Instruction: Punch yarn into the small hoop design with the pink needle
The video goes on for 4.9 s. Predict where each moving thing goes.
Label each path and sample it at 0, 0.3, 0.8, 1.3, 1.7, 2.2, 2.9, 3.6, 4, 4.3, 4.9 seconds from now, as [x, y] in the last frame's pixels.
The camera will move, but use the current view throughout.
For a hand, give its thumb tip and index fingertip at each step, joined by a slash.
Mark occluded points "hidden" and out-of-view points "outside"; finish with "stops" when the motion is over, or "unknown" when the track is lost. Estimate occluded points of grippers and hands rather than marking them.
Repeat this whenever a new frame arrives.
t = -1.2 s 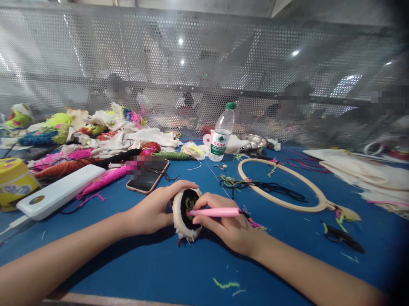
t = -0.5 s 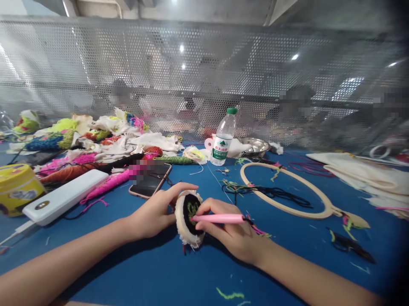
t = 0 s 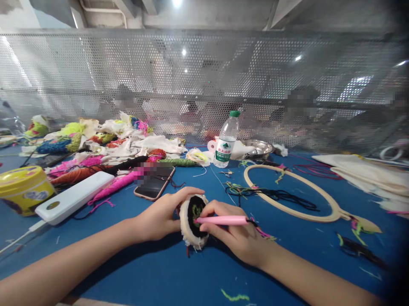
pink punch needle: [223, 220] [223, 220] [224, 220] [225, 223] [236, 211] [241, 213] [216, 229] [234, 204] [230, 208] [216, 236] [235, 205]
left hand: [197, 223]/[204, 195] [196, 225]/[205, 197] [190, 224]/[204, 194] [193, 227]/[199, 188] [191, 226]/[200, 188] [190, 226]/[199, 189] [192, 230]/[201, 189] [189, 230]/[199, 189] [190, 230]/[200, 190] [192, 233]/[202, 190] [191, 232]/[204, 192]
right hand: [202, 224]/[200, 223] [202, 225]/[201, 224] [203, 222]/[202, 224] [204, 225]/[201, 220] [212, 214]/[208, 216] [217, 217]/[213, 216] [196, 226]/[201, 228] [216, 210]/[212, 216] [213, 217]/[210, 218] [200, 225]/[205, 229] [215, 210]/[211, 214]

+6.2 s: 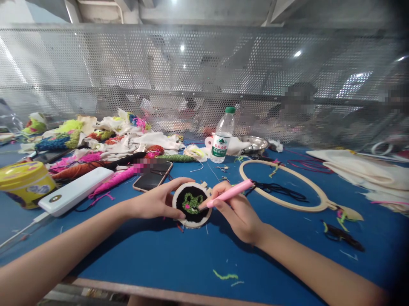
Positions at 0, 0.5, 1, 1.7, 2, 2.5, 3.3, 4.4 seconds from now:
small embroidery hoop with frog design: [192, 205] [192, 205] [191, 205] [193, 210] [193, 212] [187, 217] stops
pink punch needle: [230, 193] [226, 185] [228, 181] [222, 184] [215, 178] [198, 174] [189, 171] [191, 172]
black yarn strand: [275, 190] [275, 190] [275, 190] [275, 190] [275, 190] [275, 190] [275, 190] [244, 188]
left hand: [185, 220]/[197, 183] [185, 220]/[197, 183] [186, 220]/[196, 184] [185, 222]/[194, 190] [193, 193]/[198, 181] [212, 175]/[205, 179] [203, 170]/[197, 171] [202, 172]/[195, 176]
right hand: [213, 199]/[208, 206] [214, 190]/[213, 197] [218, 184]/[216, 191] [209, 192]/[209, 197] [203, 189]/[206, 193] [206, 190]/[203, 190] [195, 168]/[187, 162] [212, 145]/[211, 149]

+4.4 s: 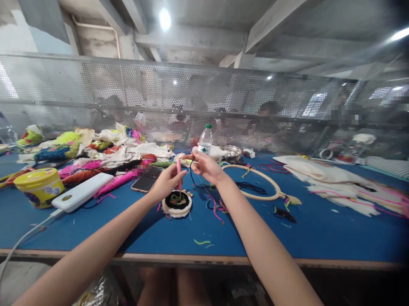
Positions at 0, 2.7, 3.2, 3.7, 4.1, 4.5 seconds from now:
pink punch needle: [179, 173] [189, 183] [186, 183] [184, 181] stops
scissors with red and yellow handles: [10, 178] hidden outside [66, 120] [232, 168] [256, 218]
black yarn strand: [220, 185] [239, 186] stops
left hand: [187, 172]/[183, 176] [192, 186]/[187, 183] [190, 182]/[185, 183] unknown

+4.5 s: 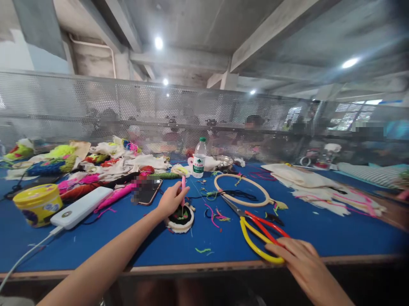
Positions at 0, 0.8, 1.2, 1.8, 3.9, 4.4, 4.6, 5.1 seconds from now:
pink punch needle: [183, 190] [185, 190] [179, 191] [175, 189] [176, 190] [176, 190] [176, 189] [165, 181]
scissors with red and yellow handles: [252, 224] [263, 223] [254, 229] [239, 238] [236, 237] [236, 237] [236, 237] [238, 214]
left hand: [189, 188]/[183, 195] [191, 205]/[188, 205] [185, 204]/[184, 204] [182, 202]/[182, 202] [182, 202]/[182, 201] unknown
right hand: [288, 256]/[268, 248] [276, 226]/[275, 233] unknown

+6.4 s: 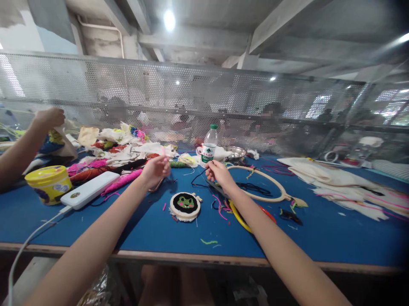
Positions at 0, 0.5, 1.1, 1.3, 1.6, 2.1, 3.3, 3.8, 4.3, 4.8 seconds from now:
small embroidery hoop with frog design: [185, 205] [185, 205] [185, 205] [185, 205] [185, 205] [185, 205] [185, 205] [185, 205] [185, 205] [185, 184]
pink punch needle: [162, 164] [183, 171] [206, 168] [205, 167] [206, 167] [206, 166] [208, 166] [208, 166] [208, 167] [215, 164]
black yarn strand: [220, 182] [250, 188] stops
left hand: [167, 158]/[166, 163] [187, 177]/[182, 183] [163, 168]/[159, 168] [160, 172]/[151, 170] [155, 173]/[148, 170] [150, 167]/[146, 168] [146, 166]/[143, 168] [126, 148]/[123, 150] [170, 204]/[184, 185] [182, 201]/[188, 173]
right hand: [206, 164]/[203, 169] [193, 169]/[188, 179] [207, 162]/[205, 167] [206, 162]/[205, 168] [206, 161]/[205, 167] [207, 161]/[205, 167] [208, 161]/[206, 166] [209, 161]/[207, 167] [206, 163]/[208, 169] [212, 160]/[211, 167]

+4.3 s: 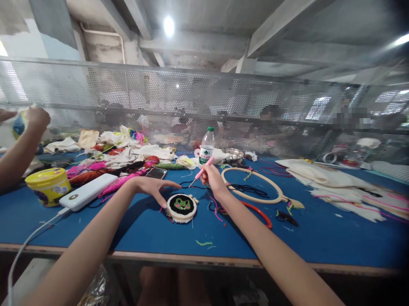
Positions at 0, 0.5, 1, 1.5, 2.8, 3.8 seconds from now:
small embroidery hoop with frog design: [181, 207] [182, 186] stops
pink punch needle: [204, 169] [211, 165] [196, 171] [190, 181] [192, 179] [213, 167]
left hand: [166, 206]/[181, 187] [178, 203]/[185, 175] [176, 195]/[185, 169] [181, 188]/[182, 168] [181, 191]/[183, 170] [177, 194]/[182, 174]
right hand: [203, 165]/[204, 170] [208, 162]/[207, 168] [195, 175]/[192, 174] [187, 182]/[189, 179] [188, 182]/[189, 180] [212, 172]/[208, 169]

